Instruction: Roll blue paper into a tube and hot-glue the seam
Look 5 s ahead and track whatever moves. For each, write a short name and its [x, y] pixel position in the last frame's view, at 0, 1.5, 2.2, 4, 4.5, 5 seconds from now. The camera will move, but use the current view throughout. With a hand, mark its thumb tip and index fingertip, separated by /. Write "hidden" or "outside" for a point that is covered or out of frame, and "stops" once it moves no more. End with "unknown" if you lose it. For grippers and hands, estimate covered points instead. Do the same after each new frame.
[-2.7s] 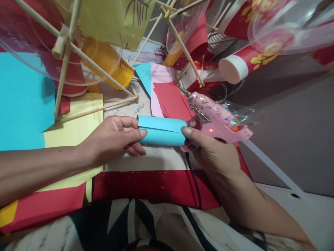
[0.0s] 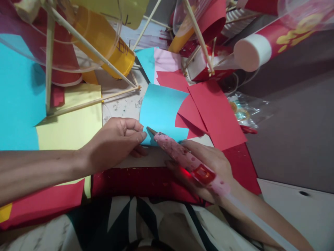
blue paper strip: [162, 113] [161, 113] [160, 119] [158, 121] [158, 119] [159, 118]
pink hot glue gun: [189, 160] [199, 160] [232, 166] [256, 175] [186, 175] [182, 171]
left hand: [150, 136]/[147, 143] [148, 136]/[143, 142] [146, 136]/[143, 137] [151, 142]/[143, 146] [152, 142]/[144, 149] [150, 142]/[145, 149]
right hand: [166, 160]/[169, 157] [172, 159]/[164, 139] [197, 164]/[185, 143] [206, 178]/[195, 156] [163, 176]/[159, 159] [160, 173]/[163, 169]

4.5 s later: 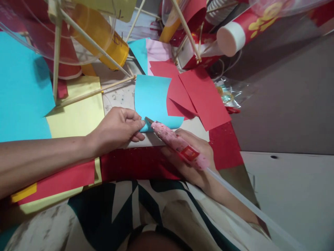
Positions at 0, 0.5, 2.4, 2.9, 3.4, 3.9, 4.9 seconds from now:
pink hot glue gun: [178, 145] [176, 144] [246, 109] [228, 88] [195, 104] [181, 109] [191, 101]
left hand: [149, 123]/[143, 130] [147, 123]/[144, 129] [146, 118]/[142, 122] [143, 110]/[139, 89] [147, 140]/[161, 134] unknown
right hand: [160, 148]/[156, 137] [157, 147]/[160, 145] [201, 121]/[200, 129] [187, 111]/[190, 110] [165, 114]/[173, 123] [157, 118]/[167, 119] [166, 113]/[170, 125]

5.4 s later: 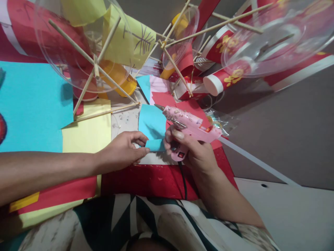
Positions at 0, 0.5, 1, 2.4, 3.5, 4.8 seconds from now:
blue paper strip: [152, 128] [153, 129] [152, 129] [152, 130] [146, 131] [146, 129]
pink hot glue gun: [190, 126] [202, 127] [203, 128] [205, 129] hidden [172, 158]
left hand: [152, 150]/[147, 147] [148, 145]/[140, 153] [148, 145]/[138, 153] [148, 146]/[139, 152] [142, 138]/[139, 142] [143, 141]/[137, 145]
right hand: [173, 131]/[169, 140] [190, 132]/[188, 141] [191, 135]/[191, 146] [193, 137]/[193, 149] unknown

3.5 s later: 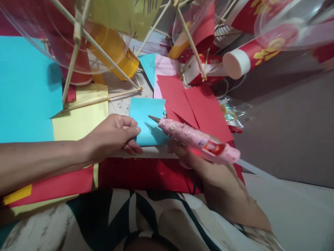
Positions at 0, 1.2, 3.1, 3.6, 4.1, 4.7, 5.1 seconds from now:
blue paper strip: [147, 122] [148, 119] [148, 122] [172, 114] [74, 139] [114, 150] [85, 128]
pink hot glue gun: hidden [176, 152] hidden [239, 117] [229, 120] [199, 138] [185, 138]
left hand: [142, 130]/[139, 135] [144, 133]/[137, 138] [145, 134]/[135, 137] [148, 105]/[150, 109] [119, 78]/[127, 78] [141, 131]/[136, 124] [136, 153]/[128, 138]

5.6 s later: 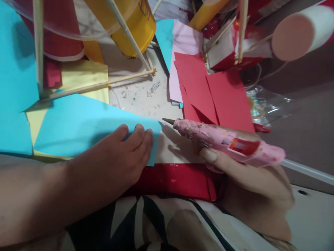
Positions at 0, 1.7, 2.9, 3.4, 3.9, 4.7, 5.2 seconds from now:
pink hot glue gun: [225, 142] [216, 143] hidden [232, 137] [211, 141] hidden hidden
left hand: [135, 158]/[149, 146] [139, 160]/[155, 147] [141, 158]/[155, 146] [155, 178]/[168, 161] unknown
right hand: [193, 152]/[185, 128] [187, 154]/[179, 131] unknown

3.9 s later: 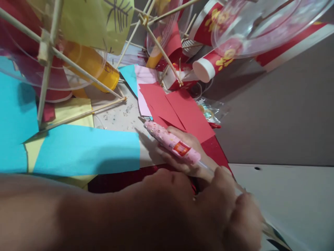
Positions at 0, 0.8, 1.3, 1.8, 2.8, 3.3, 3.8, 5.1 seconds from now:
blue paper strip: [88, 150] [88, 150] [88, 150] [88, 150] [88, 150] [82, 148] [83, 146] [79, 140]
pink hot glue gun: [171, 142] hidden hidden [197, 125] [186, 130] [175, 136] [172, 129] [165, 133]

